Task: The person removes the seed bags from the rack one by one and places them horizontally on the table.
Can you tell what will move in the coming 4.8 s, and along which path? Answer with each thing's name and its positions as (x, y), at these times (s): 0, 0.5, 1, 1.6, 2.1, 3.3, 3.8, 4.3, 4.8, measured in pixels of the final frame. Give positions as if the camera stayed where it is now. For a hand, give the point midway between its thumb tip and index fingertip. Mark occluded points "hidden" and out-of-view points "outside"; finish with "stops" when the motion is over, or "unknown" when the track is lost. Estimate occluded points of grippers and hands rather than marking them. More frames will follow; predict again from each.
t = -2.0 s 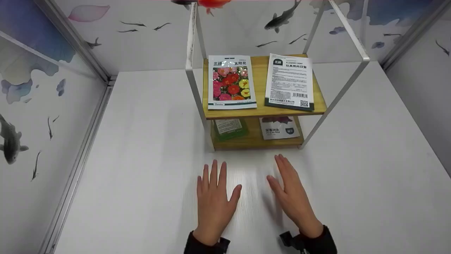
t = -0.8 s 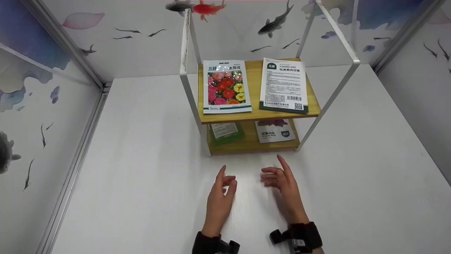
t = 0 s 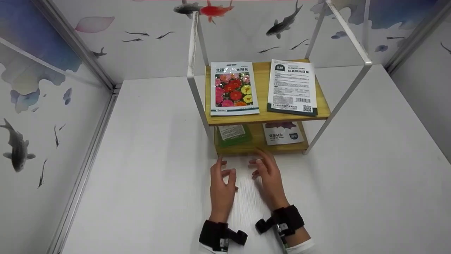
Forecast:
green seed packet with white label: (233, 133) (233, 133) (233, 133) (232, 133) (232, 133) (232, 141) (232, 141) (232, 141) (233, 146)
left hand: (232, 163) (233, 158) (234, 151) (234, 151) (234, 151) (218, 160) (216, 158) (217, 155) (219, 158)
right hand: (260, 156) (256, 153) (250, 147) (249, 146) (249, 149) (256, 165) (258, 157) (254, 149) (253, 153)

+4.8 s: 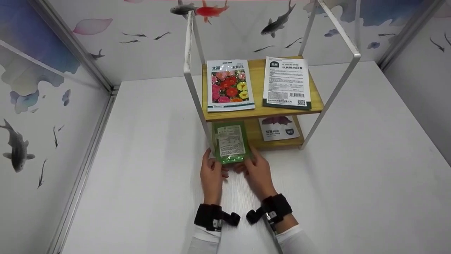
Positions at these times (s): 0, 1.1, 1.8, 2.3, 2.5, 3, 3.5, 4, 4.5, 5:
green seed packet with white label: (230, 143) (233, 166) (228, 182) (220, 184) (216, 184) (205, 182) (192, 181) (188, 179) (184, 176) (182, 173)
left hand: (218, 155) (220, 162) (218, 172) (210, 173) (206, 173) (195, 173) (183, 174) (179, 171) (174, 169) (172, 166)
right hand: (250, 149) (254, 166) (248, 170) (240, 174) (236, 174) (223, 176) (211, 175) (206, 172) (201, 169) (200, 168)

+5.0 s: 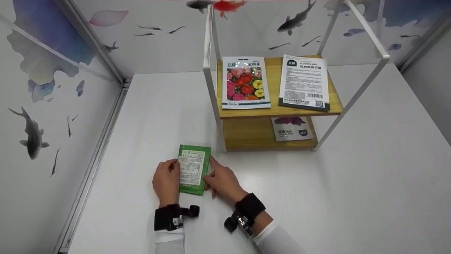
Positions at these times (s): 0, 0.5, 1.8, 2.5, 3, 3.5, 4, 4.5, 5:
left hand: (182, 162) (182, 163) (188, 163) (215, 172) (215, 173) (222, 173) (228, 173) (228, 171) (246, 164)
right hand: (210, 165) (210, 166) (221, 162) (244, 162) (274, 160) (300, 155) (309, 149) (312, 141) (309, 139)

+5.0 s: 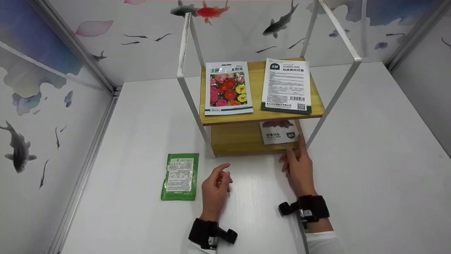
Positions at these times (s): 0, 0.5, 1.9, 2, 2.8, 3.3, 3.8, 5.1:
white seed packet with purple vegetable picture: (278, 126) (277, 126) (272, 126) (271, 127) (264, 130) (264, 131) (265, 131) (267, 134)
left hand: (233, 169) (246, 160) (257, 146) (257, 146) (259, 145) (261, 147) (258, 146) (257, 147)
right hand: (297, 142) (296, 140) (287, 142) (287, 143) (281, 148) (283, 149) (282, 150) (284, 153)

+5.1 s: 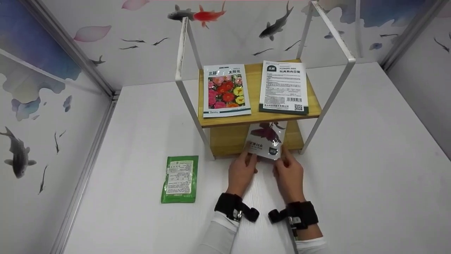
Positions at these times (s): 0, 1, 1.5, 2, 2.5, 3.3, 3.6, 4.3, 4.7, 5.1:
white seed packet with purple vegetable picture: (266, 135) (264, 142) (263, 142) (265, 142) (269, 147) (270, 151) (269, 152) (266, 154) stops

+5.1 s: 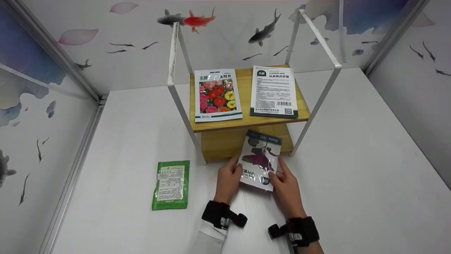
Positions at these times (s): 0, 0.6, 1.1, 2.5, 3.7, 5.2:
white seed packet with purple vegetable picture: (259, 160) (259, 161) (256, 162) (247, 167) (226, 178) (220, 183)
left hand: (244, 159) (244, 159) (242, 162) (233, 168) (211, 179) (205, 182)
right hand: (277, 164) (277, 165) (275, 165) (267, 171) (245, 183) (240, 188)

